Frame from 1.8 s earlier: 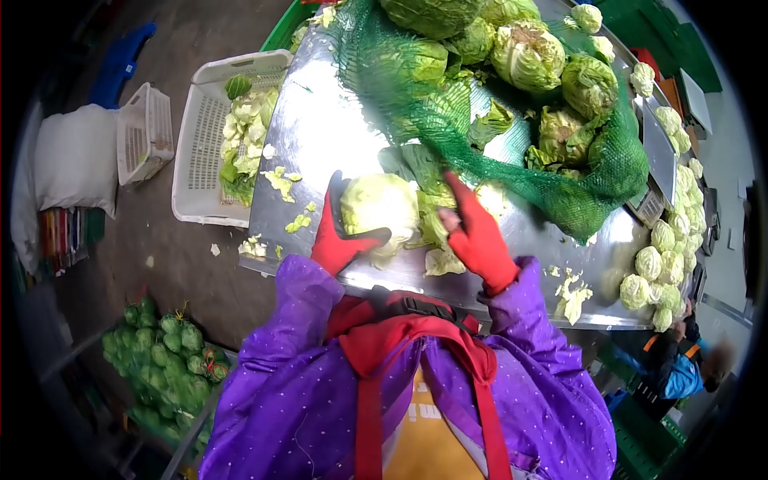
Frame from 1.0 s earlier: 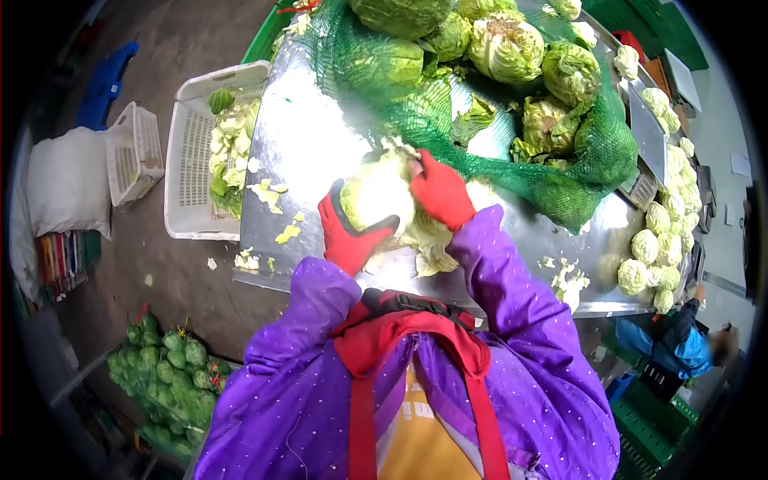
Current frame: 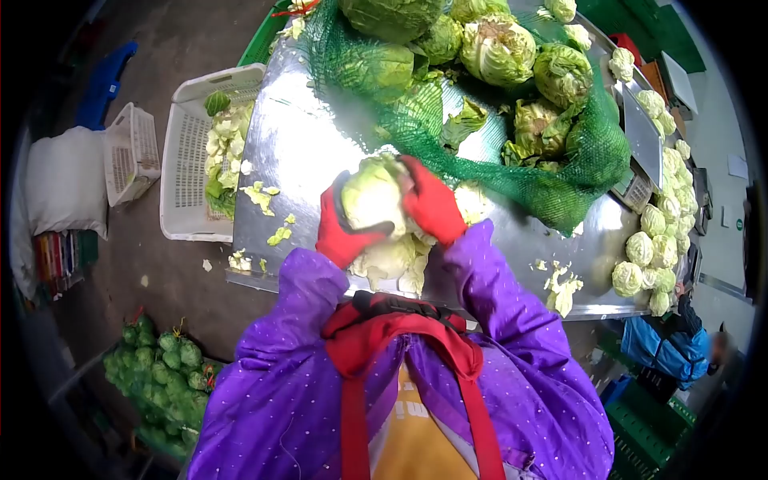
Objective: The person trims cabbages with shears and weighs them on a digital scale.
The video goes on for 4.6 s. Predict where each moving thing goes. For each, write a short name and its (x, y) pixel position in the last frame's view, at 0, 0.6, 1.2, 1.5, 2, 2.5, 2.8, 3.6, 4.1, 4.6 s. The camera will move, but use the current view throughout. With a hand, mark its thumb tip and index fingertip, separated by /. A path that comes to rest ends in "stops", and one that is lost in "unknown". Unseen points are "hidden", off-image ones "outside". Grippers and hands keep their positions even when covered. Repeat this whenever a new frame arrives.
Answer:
pale trimmed cabbage: (373, 199) (356, 204) (366, 208) (374, 193) (390, 213) (369, 219) (380, 218) (379, 214) (372, 221) (388, 234)
black-handled trimming knife: (455, 198) (454, 202) (385, 191) (393, 177) (422, 183) (448, 207) (436, 204) (398, 208) (392, 187) (387, 171)
left hand: (388, 229)/(339, 175) (370, 232)/(323, 177) (389, 237)/(334, 184) (393, 222)/(343, 168) (391, 251)/(361, 185) (381, 256)/(333, 190) (377, 255)/(367, 170) (398, 245)/(353, 186) (385, 253)/(330, 199) (390, 271)/(356, 208)
right hand: (402, 183)/(404, 158) (453, 222)/(461, 198) (387, 207)/(388, 175) (396, 187)/(395, 167) (426, 188)/(422, 179) (450, 217)/(450, 203) (419, 219)/(430, 189) (403, 220)/(405, 187) (407, 215)/(423, 166) (378, 187)/(385, 175)

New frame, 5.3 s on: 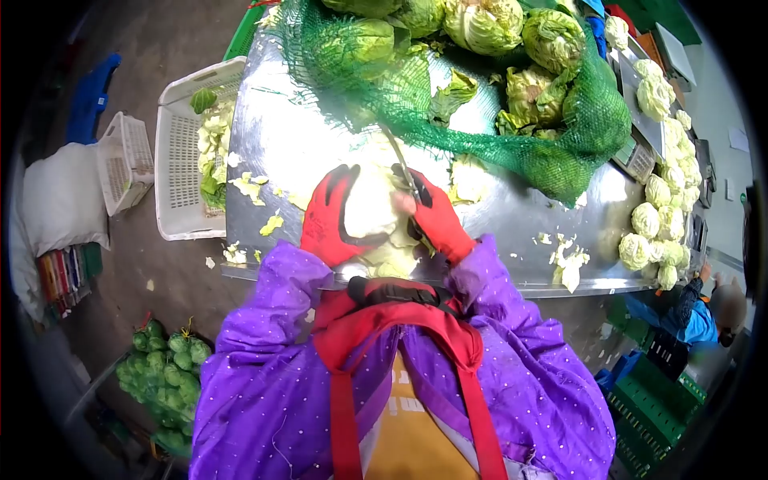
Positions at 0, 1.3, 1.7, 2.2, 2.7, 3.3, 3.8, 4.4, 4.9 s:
pale trimmed cabbage: (371, 204) (369, 203) (371, 205) (346, 222) (316, 225) (325, 210) (346, 206) (326, 208) (350, 203)
black-handled trimming knife: (409, 180) (390, 172) (408, 156) (413, 159) (377, 170) (400, 164) (393, 170) (390, 175) (387, 180)
left hand: (377, 236)/(352, 170) (387, 230)/(340, 175) (386, 240)/(345, 179) (369, 253)/(317, 195) (325, 246)/(283, 200) (289, 207)/(310, 187) (358, 224)/(316, 190) (290, 206)/(328, 189) (332, 195)/(349, 188)
right hand: (391, 197)/(396, 170) (375, 195)/(387, 161) (396, 168)/(400, 165) (400, 172)/(408, 160) (363, 185)/(372, 165) (375, 184)/(379, 154) (381, 186)/(386, 164) (404, 196)/(425, 147) (368, 208)/(373, 168)

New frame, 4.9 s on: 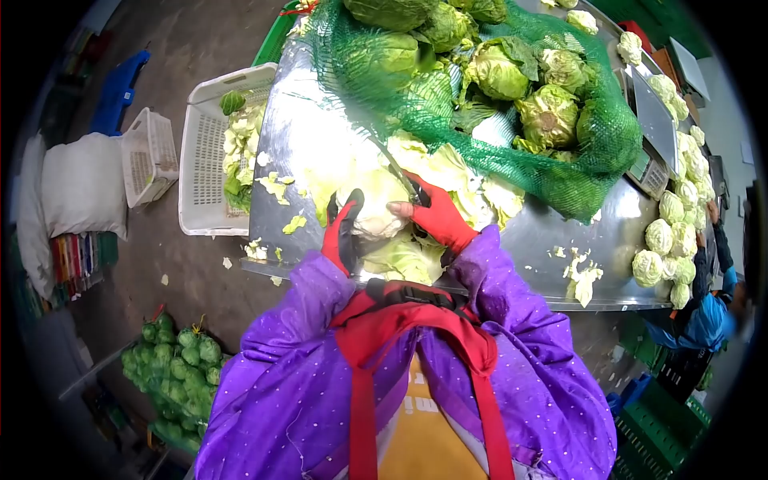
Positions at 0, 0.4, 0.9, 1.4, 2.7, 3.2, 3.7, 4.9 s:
pale trimmed cabbage: (373, 205) (367, 218) (366, 199) (376, 204) (357, 240) (373, 218) (407, 196) (384, 208)
black-handled trimming knife: (409, 185) (428, 201) (408, 195) (438, 174) (411, 204) (408, 206) (457, 213) (428, 206)
left hand: (357, 196)/(373, 192) (352, 224)/(350, 195) (368, 217)/(334, 188) (370, 213)/(346, 194) (316, 220)/(358, 194) (336, 211)/(382, 204) (422, 230)/(378, 167) (396, 235)/(357, 182)
right hand: (391, 210)/(397, 174) (407, 225)/(410, 194) (391, 214)/(407, 173) (424, 187)/(428, 180) (398, 222)/(396, 187) (389, 232)/(407, 189) (434, 228)/(454, 206) (415, 215)/(431, 180)

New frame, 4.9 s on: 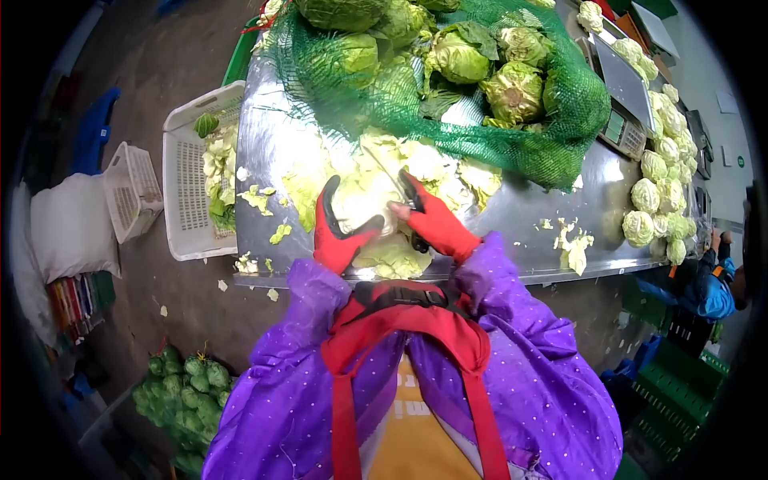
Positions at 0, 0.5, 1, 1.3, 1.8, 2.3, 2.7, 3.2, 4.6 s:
pale trimmed cabbage: (364, 204) (356, 222) (336, 228) (353, 238) (334, 220) (477, 134) (656, 89) (647, 91) (681, 159)
black-handled trimming knife: (406, 194) (391, 198) (383, 202) (387, 195) (402, 203) (549, 235) (620, 253) (609, 233) (620, 256)
left hand: (378, 228)/(334, 182) (361, 251)/(324, 200) (360, 263)/(304, 198) (362, 274)/(322, 200) (277, 220)/(329, 189) (445, 109)/(459, 97) (655, 103)/(655, 66) (647, 77)/(641, 40) (693, 153)/(682, 147)
right hand: (394, 205)/(405, 169) (386, 213)/(381, 185) (360, 223)/(371, 176) (383, 207)/(386, 195) (384, 223)/(378, 197) (538, 237)/(524, 229) (616, 254)/(609, 245) (605, 235)/(600, 227) (619, 256)/(612, 250)

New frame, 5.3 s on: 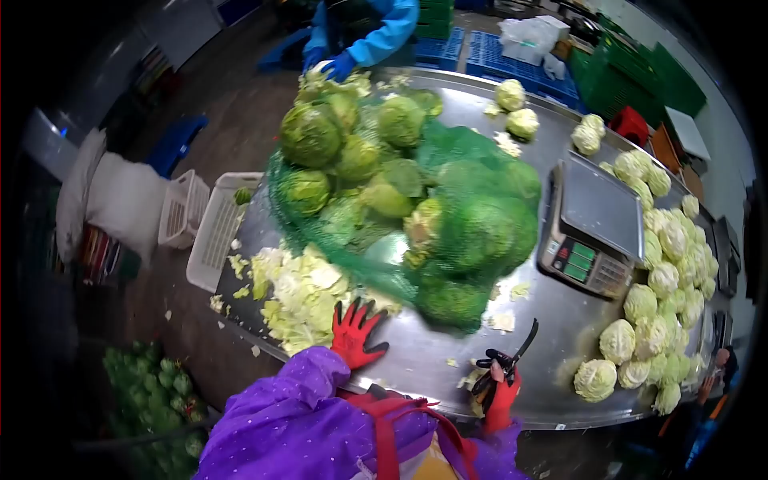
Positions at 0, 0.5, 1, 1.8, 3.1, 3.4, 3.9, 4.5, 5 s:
black-handled trimming knife: (512, 358) (389, 338) (397, 343) (377, 324) (374, 251) (374, 265) (364, 321) (336, 302) (348, 323)
green leafy cabbage: (391, 190) (391, 190) (396, 191) (334, 219) (357, 273) (352, 277) (332, 317) (318, 307) (299, 312)
pile of loose cabbage leaves: (300, 294) (245, 246) (237, 235) stops
left hand: (386, 345)/(383, 312) (272, 270)/(269, 246) (383, 201)/(386, 168) (315, 231)/(295, 197) (339, 316)/(332, 288) (313, 290)/(305, 265) (306, 327)/(310, 296) (306, 325)/(299, 287) (289, 331)/(276, 292)
right hand: (494, 363)/(494, 353) (368, 341)/(372, 333) (377, 342)/(380, 335) (358, 328)/(362, 322) (357, 267)/(382, 243) (346, 288)/(380, 261) (340, 334)/(364, 311) (323, 324)/(336, 296) (332, 334)/(342, 325)

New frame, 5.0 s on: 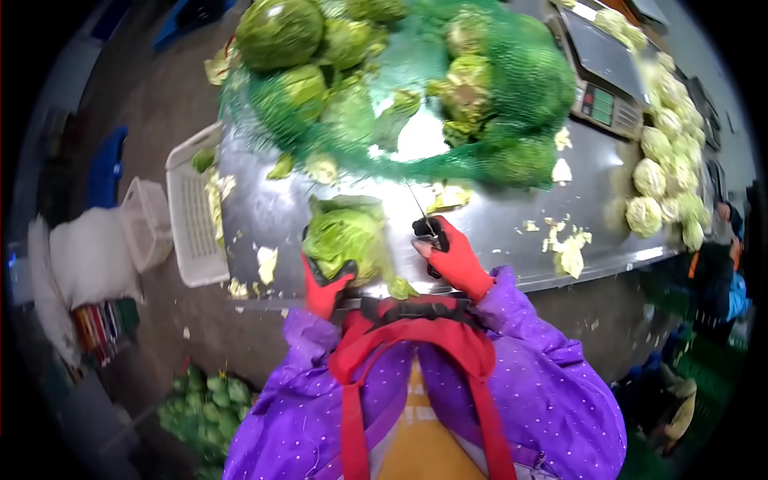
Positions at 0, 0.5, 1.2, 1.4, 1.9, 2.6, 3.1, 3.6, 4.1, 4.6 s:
black-handled trimming knife: (427, 223) (391, 231) (346, 238) (348, 233) (347, 216) (372, 226) (384, 216) (413, 195) (363, 208) (359, 207)
green leafy cabbage: (343, 242) (324, 251) (312, 235) (309, 228) (307, 224) (332, 236) (346, 243) (314, 255) (332, 229) (348, 233)
left hand: (355, 270)/(311, 231) (321, 269)/(289, 253) (335, 262)/(277, 219) (329, 254)/(276, 210) (318, 256)/(278, 204) (342, 260)/(297, 229) (357, 260)/(308, 232) (331, 269)/(275, 240) (357, 248)/(297, 220) (373, 259)/(316, 217)
right hand: (416, 245)/(419, 230) (384, 253)/(385, 239) (356, 258)/(357, 239) (358, 253)/(359, 234) (345, 231)/(351, 218) (363, 237)/(369, 209) (378, 223)/(383, 213) (401, 202)/(412, 178) (352, 217)/(357, 198) (360, 219)/(358, 196)

